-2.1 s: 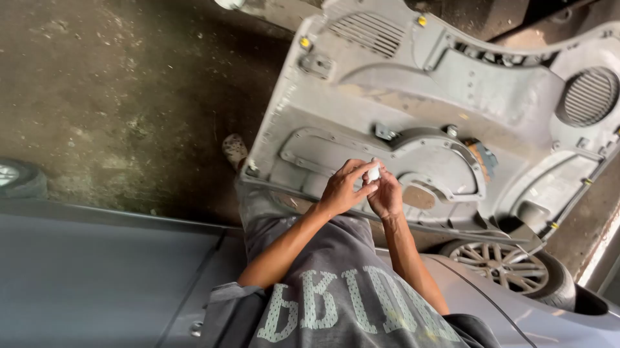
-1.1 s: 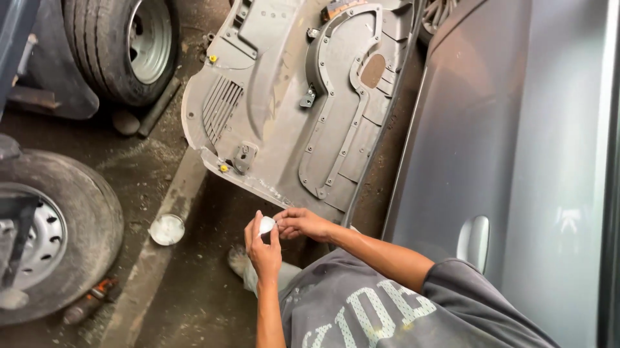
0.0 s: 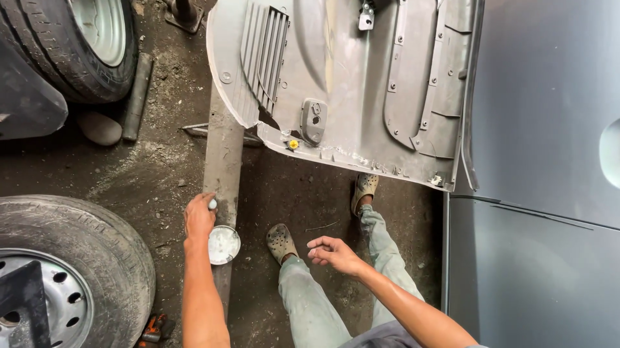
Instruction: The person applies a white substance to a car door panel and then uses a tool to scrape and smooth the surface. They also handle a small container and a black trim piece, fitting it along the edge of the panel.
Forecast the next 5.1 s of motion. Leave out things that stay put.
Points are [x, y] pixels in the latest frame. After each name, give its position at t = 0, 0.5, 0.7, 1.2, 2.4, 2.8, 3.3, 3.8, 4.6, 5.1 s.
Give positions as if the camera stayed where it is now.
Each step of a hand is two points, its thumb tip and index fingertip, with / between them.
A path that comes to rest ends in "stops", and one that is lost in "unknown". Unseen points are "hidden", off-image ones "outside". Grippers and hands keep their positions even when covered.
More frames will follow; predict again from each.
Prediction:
gray car door panel: [344, 77] [344, 77] [344, 77] [344, 77] [344, 77] outside outside outside outside outside
left hand: [214, 210]/[213, 193] [214, 216]/[209, 191] [209, 219]/[198, 192] [225, 265]/[205, 253] [237, 20]/[197, 8] [250, 1]/[217, 18] outside/[216, 9] outside outside outside
right hand: [315, 252]/[310, 247] [320, 251]/[314, 246] [324, 250]/[318, 245] [338, 268]/[342, 269] [476, 77]/[485, 80] [464, 72]/[453, 82] [454, 80]/[448, 90] [453, 77]/[451, 81] [448, 83]/[453, 95] [446, 79]/[448, 87]

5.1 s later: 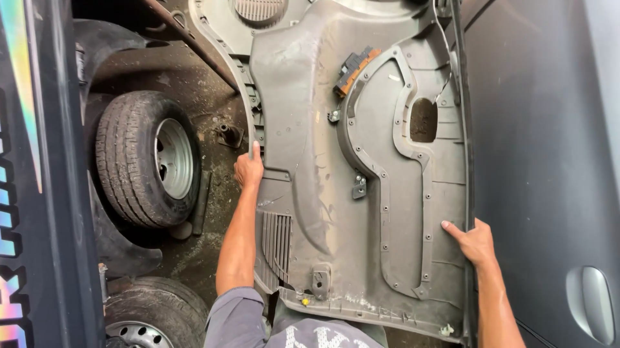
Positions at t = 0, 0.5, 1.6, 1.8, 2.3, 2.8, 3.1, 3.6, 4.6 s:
gray car door panel: [344, 145] [346, 144] [350, 148] [349, 153] [358, 156] [362, 172] [364, 176] [380, 178] [336, 179]
left hand: [258, 144]/[257, 159] [259, 143]/[259, 156] [262, 163]/[247, 163] [241, 216]/[222, 214] [366, 322]/[362, 314] [372, 319]/[372, 316] [375, 318]/[374, 316] outside/[342, 341] outside/[268, 345]
right hand: [445, 226]/[454, 225] [460, 212]/[456, 219] [464, 220]/[464, 219] [457, 218]/[463, 214] [458, 220]/[465, 217] [452, 224]/[456, 220] [452, 233]/[457, 224] [458, 328]/[458, 327] [279, 345]/[276, 337]

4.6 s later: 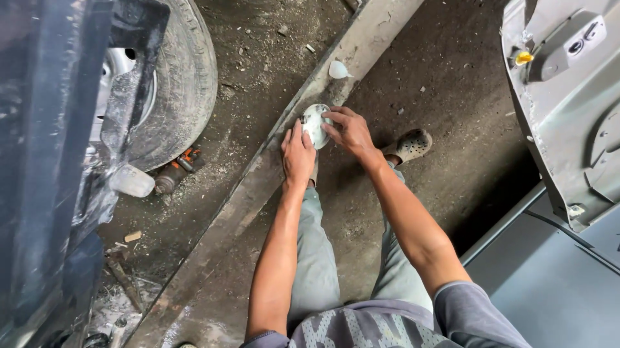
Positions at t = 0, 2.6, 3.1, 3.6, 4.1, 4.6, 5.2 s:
left hand: [305, 133]/[297, 119] outside unknown
right hand: [324, 126]/[324, 114] outside outside outside outside outside outside

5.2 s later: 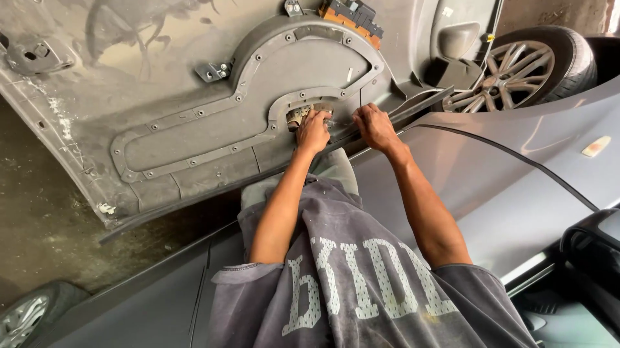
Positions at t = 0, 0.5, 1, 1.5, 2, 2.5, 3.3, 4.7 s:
right hand: [354, 116]/[356, 118] [347, 121]/[349, 121] [334, 121]/[338, 120] [331, 122]/[335, 121] [337, 125]/[337, 122] [333, 124]/[336, 121] [334, 121]/[340, 117] [334, 130]/[329, 121]

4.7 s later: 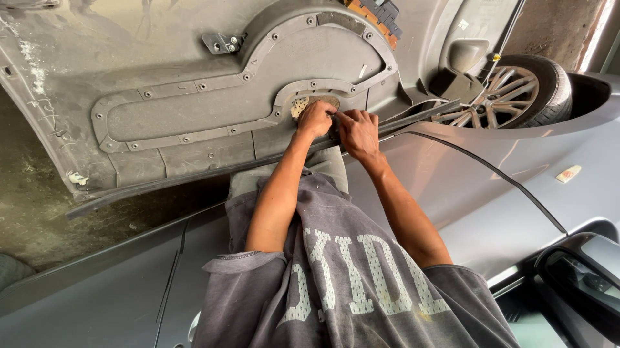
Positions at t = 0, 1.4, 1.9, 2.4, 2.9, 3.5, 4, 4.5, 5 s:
round dish of white powder: hidden hidden hidden outside outside outside outside [97, 258] [152, 347]
left hand: [325, 117]/[334, 110] [327, 117]/[334, 109] [326, 117]/[328, 111] [245, 139]/[244, 126] outside outside outside [15, 269]/[49, 228] [96, 327]/[184, 326]
right hand: [341, 125]/[337, 114] [350, 123]/[354, 122] [349, 121]/[351, 119] [311, 121]/[315, 112] [58, 115]/[69, 106] [87, 157]/[98, 147] [55, 198]/[67, 182] [120, 279]/[137, 215] outside

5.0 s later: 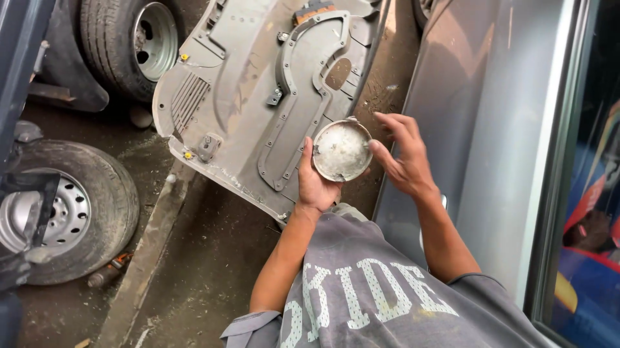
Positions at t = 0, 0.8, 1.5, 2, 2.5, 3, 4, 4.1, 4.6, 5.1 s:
round dish of white powder: [342, 151] [360, 184] [357, 177] [364, 196] [358, 199] [353, 200] [350, 195] stops
left hand: [304, 138]/[343, 128] [329, 165]/[364, 170] [319, 165]/[356, 159] [334, 168]/[370, 173] [334, 171]/[367, 178] [330, 172]/[363, 181] [320, 171]/[358, 175] stops
right hand: [370, 145]/[373, 121] [356, 224]/[351, 209] [356, 223]/[358, 218] [340, 246]/[347, 198] [344, 252]/[336, 203] [352, 255]/[342, 218] [353, 254]/[357, 219] [362, 245]/[369, 214] [365, 233]/[372, 208] [360, 241]/[368, 215]

